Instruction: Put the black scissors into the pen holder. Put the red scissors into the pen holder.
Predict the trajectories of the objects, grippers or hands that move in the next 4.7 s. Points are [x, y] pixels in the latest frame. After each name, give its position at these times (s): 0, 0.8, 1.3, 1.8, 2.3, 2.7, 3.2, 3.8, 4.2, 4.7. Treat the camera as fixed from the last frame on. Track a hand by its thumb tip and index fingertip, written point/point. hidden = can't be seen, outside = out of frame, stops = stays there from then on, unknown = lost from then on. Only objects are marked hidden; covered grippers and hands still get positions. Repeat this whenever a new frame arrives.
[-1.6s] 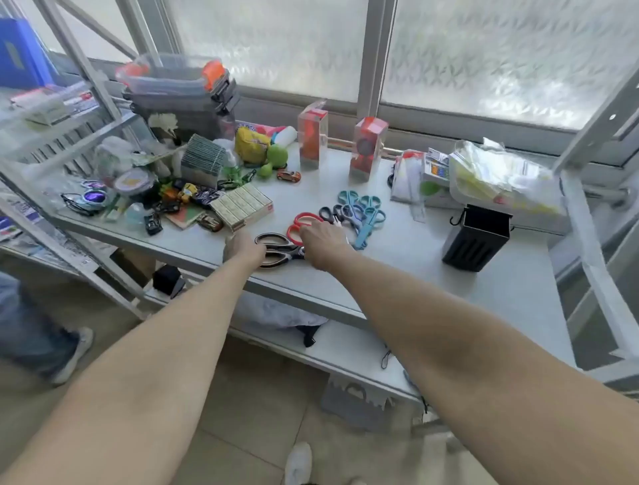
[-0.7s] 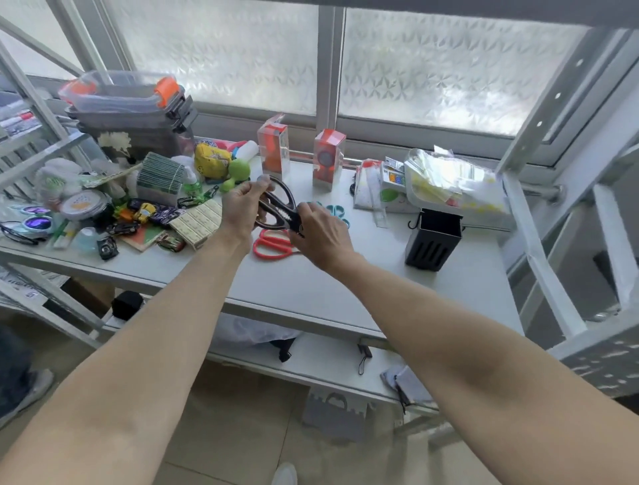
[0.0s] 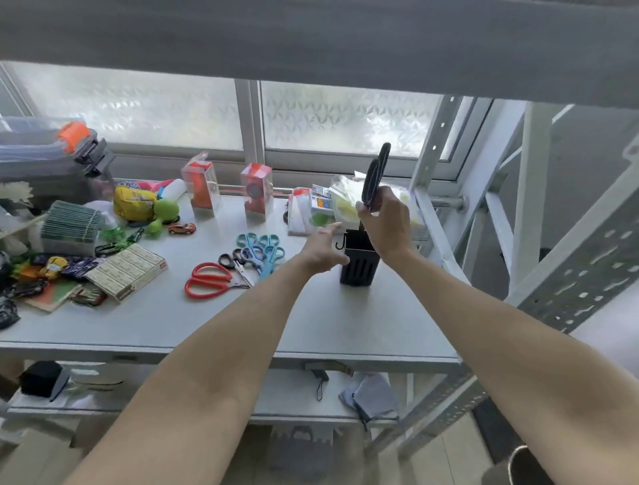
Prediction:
large black scissors: [374, 180] [351, 212] [351, 221] stops
red scissors: [213, 281] [213, 281] [213, 281] [213, 281] [213, 281] [209, 280] [215, 281] [295, 237] [399, 218] [370, 211]
left hand: [348, 261]/[341, 224] [349, 260]/[350, 238] [348, 262]/[347, 232] [324, 251]/[323, 234] [191, 267]/[190, 255] [186, 283]/[181, 271] [200, 270]/[199, 275] [250, 239]/[255, 238] [334, 252]/[329, 227] [349, 259]/[350, 229]
right hand: [361, 205]/[366, 201] [335, 220]/[350, 226] [376, 203]/[361, 224] [389, 183]/[377, 198] [247, 250]/[243, 249] [233, 281]/[228, 275] [237, 286]/[235, 275] [286, 245]/[288, 228] [382, 223]/[392, 211] [366, 218]/[365, 224]

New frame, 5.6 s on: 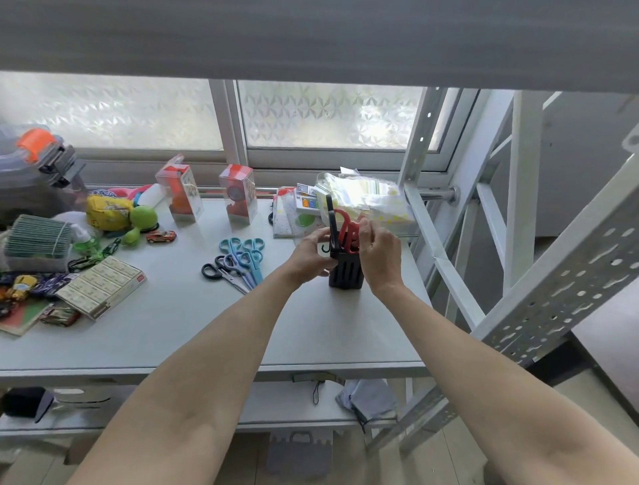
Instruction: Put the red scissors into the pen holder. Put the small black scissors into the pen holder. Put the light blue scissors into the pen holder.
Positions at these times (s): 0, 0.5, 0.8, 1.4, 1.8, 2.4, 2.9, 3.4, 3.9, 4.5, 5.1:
small black scissors: [218, 270] [218, 270] [218, 270] [218, 270] [218, 269] [226, 285] [388, 269] [387, 208] [360, 237] hidden hidden
left hand: [336, 263]/[337, 232] [337, 264]/[339, 232] [333, 269]/[334, 236] [197, 278]/[192, 263] [200, 279]/[203, 262] [222, 265]/[222, 270] [308, 258]/[303, 242] [342, 263]/[339, 231] [342, 262]/[340, 232] [318, 263]/[316, 235] [231, 280]/[238, 263]
right hand: [366, 220]/[362, 243] [376, 221]/[364, 231] [393, 232]/[377, 240] [253, 284]/[247, 276] [237, 290]/[231, 278] [237, 295]/[239, 292] [369, 271]/[363, 277] [372, 220]/[367, 217] [361, 213]/[367, 246] [370, 204]/[356, 215] [257, 268]/[266, 260]

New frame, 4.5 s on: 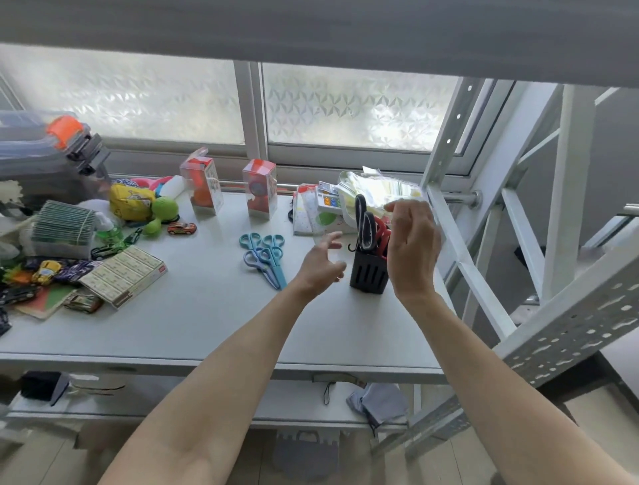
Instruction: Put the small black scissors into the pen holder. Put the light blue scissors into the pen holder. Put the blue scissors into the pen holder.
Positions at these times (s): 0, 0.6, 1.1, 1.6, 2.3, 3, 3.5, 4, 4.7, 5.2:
light blue scissors: [271, 256] [271, 256] [277, 264] [297, 290] [452, 230] [393, 232] hidden hidden hidden hidden
blue scissors: [258, 261] [258, 261] [258, 261] [258, 261] [258, 261] [258, 261] [258, 261] [258, 261] [270, 282] [339, 274]
left hand: [342, 263]/[340, 234] [251, 275]/[258, 259] [268, 270]/[264, 264] [298, 279]/[292, 277] [357, 265]/[347, 234] [367, 263]/[364, 232] [335, 251]/[334, 232] [235, 266]/[233, 246] [268, 272]/[271, 275] [331, 245]/[329, 258]
right hand: [405, 205]/[388, 216] [278, 264]/[286, 256] [286, 281]/[287, 272] [303, 305]/[307, 295] [438, 237]/[442, 230] [399, 219]/[402, 252] [400, 201]/[384, 212] [275, 269]/[268, 257] [272, 298]/[281, 275] [336, 289]/[341, 267]

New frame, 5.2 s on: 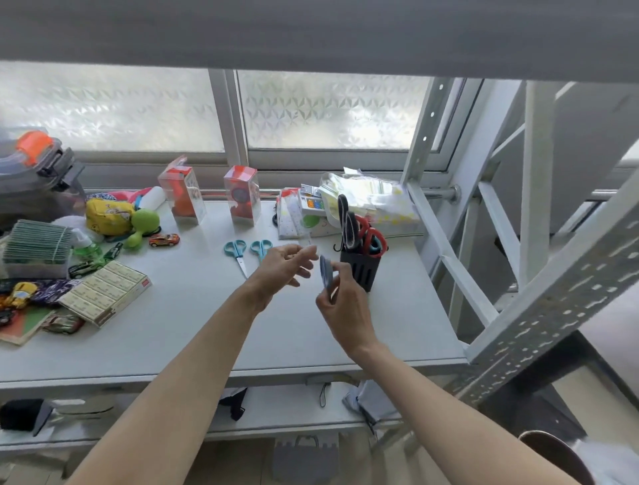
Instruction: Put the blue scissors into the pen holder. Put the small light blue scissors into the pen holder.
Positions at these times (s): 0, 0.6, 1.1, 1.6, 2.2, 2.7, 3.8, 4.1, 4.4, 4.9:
blue scissors: [326, 275] [413, 203] [372, 226] [374, 226] [374, 226] [374, 226] [374, 226] [374, 226] hidden hidden
small light blue scissors with blade cover: [262, 248] [262, 248] [262, 248] [262, 248] [262, 248] [272, 275] [422, 201] [403, 209] [388, 216] [383, 232]
left hand: [317, 247]/[316, 260] [352, 266]/[348, 231] [352, 265]/[351, 233] [329, 260]/[326, 235] [235, 265]/[243, 245] [264, 269]/[261, 257] [358, 261]/[353, 229] [357, 264]/[352, 232] stops
right hand: [325, 290]/[328, 268] [404, 208]/[411, 202] [387, 218]/[377, 236] [402, 203]/[390, 214] [266, 262]/[261, 246] [292, 284]/[284, 278] [407, 202]/[410, 203] [388, 213]/[394, 217] [377, 212]/[379, 227] [393, 210]/[386, 227]

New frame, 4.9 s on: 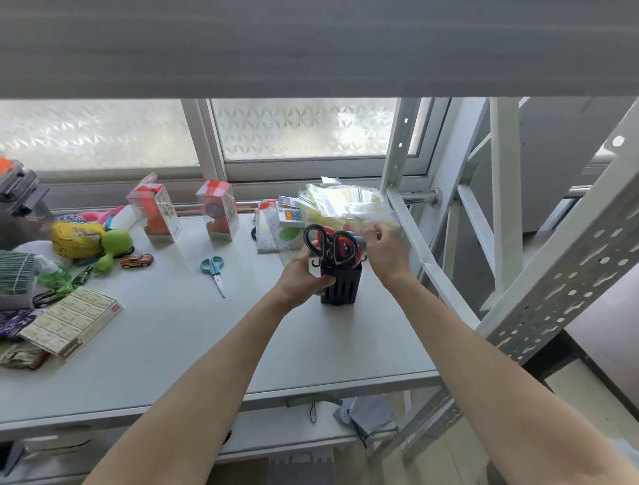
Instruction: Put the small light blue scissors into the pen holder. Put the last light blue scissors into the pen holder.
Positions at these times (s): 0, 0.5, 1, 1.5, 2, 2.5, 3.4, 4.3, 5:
light blue scissors with bare blades: [214, 269] [214, 269] [214, 269] [229, 280] [236, 305] [353, 294] [376, 205] [360, 236] [360, 241]
left hand: [333, 278]/[327, 250] [217, 284]/[221, 273] [197, 285]/[203, 271] [212, 294]/[217, 287] [229, 303]/[233, 311] [313, 284]/[298, 262] [333, 283]/[332, 261] [335, 281]/[329, 248] [360, 272]/[328, 241]
right hand: [367, 222]/[362, 239] [248, 250]/[244, 256] [224, 281]/[223, 266] [236, 288]/[235, 282] [236, 320]/[244, 308] [345, 306]/[339, 300] [367, 205]/[365, 223] [349, 237]/[356, 255] [365, 224]/[358, 227]

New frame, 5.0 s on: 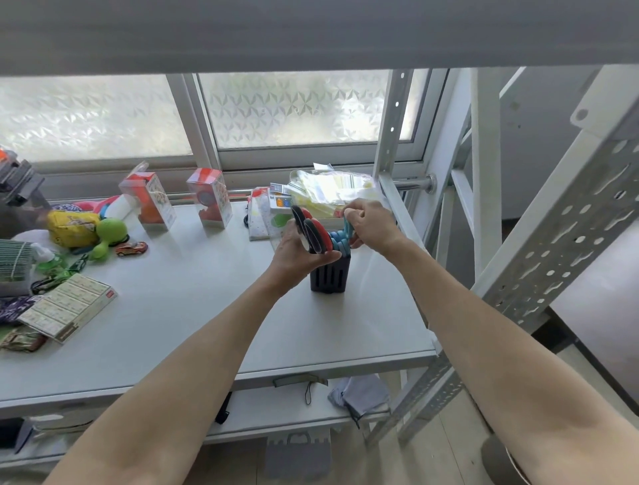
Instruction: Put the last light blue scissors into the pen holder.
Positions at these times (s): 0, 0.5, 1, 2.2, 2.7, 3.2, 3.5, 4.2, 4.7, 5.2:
large black scissors: [307, 231] [305, 232] [306, 231] [299, 227] [300, 224] [293, 223] [293, 223] [293, 222] [294, 224] [296, 231]
red scissors: [319, 233] [315, 235] [317, 235] [309, 227] [313, 225] [303, 222] [305, 224] [305, 224] [308, 228] [308, 234]
light blue scissors with bare blades: [347, 226] [346, 230] [344, 233] [339, 240] [338, 243] [336, 246] [334, 242] [333, 241] [333, 240] [335, 246]
left hand: [344, 256]/[314, 226] [338, 261]/[315, 230] [327, 259]/[319, 233] [320, 255]/[313, 224] [333, 250]/[310, 221] [321, 242]/[315, 233] [323, 250]/[308, 218] [318, 251]/[314, 230] [327, 259]/[317, 228] [311, 259]/[312, 238]
right hand: [349, 208]/[344, 212] [333, 252]/[333, 213] [339, 253]/[332, 237] [323, 253]/[334, 221] [325, 265]/[328, 231] [325, 269]/[326, 232] [318, 258]/[325, 227] [318, 255]/[313, 232] [321, 247]/[316, 219] [324, 279]/[335, 241]

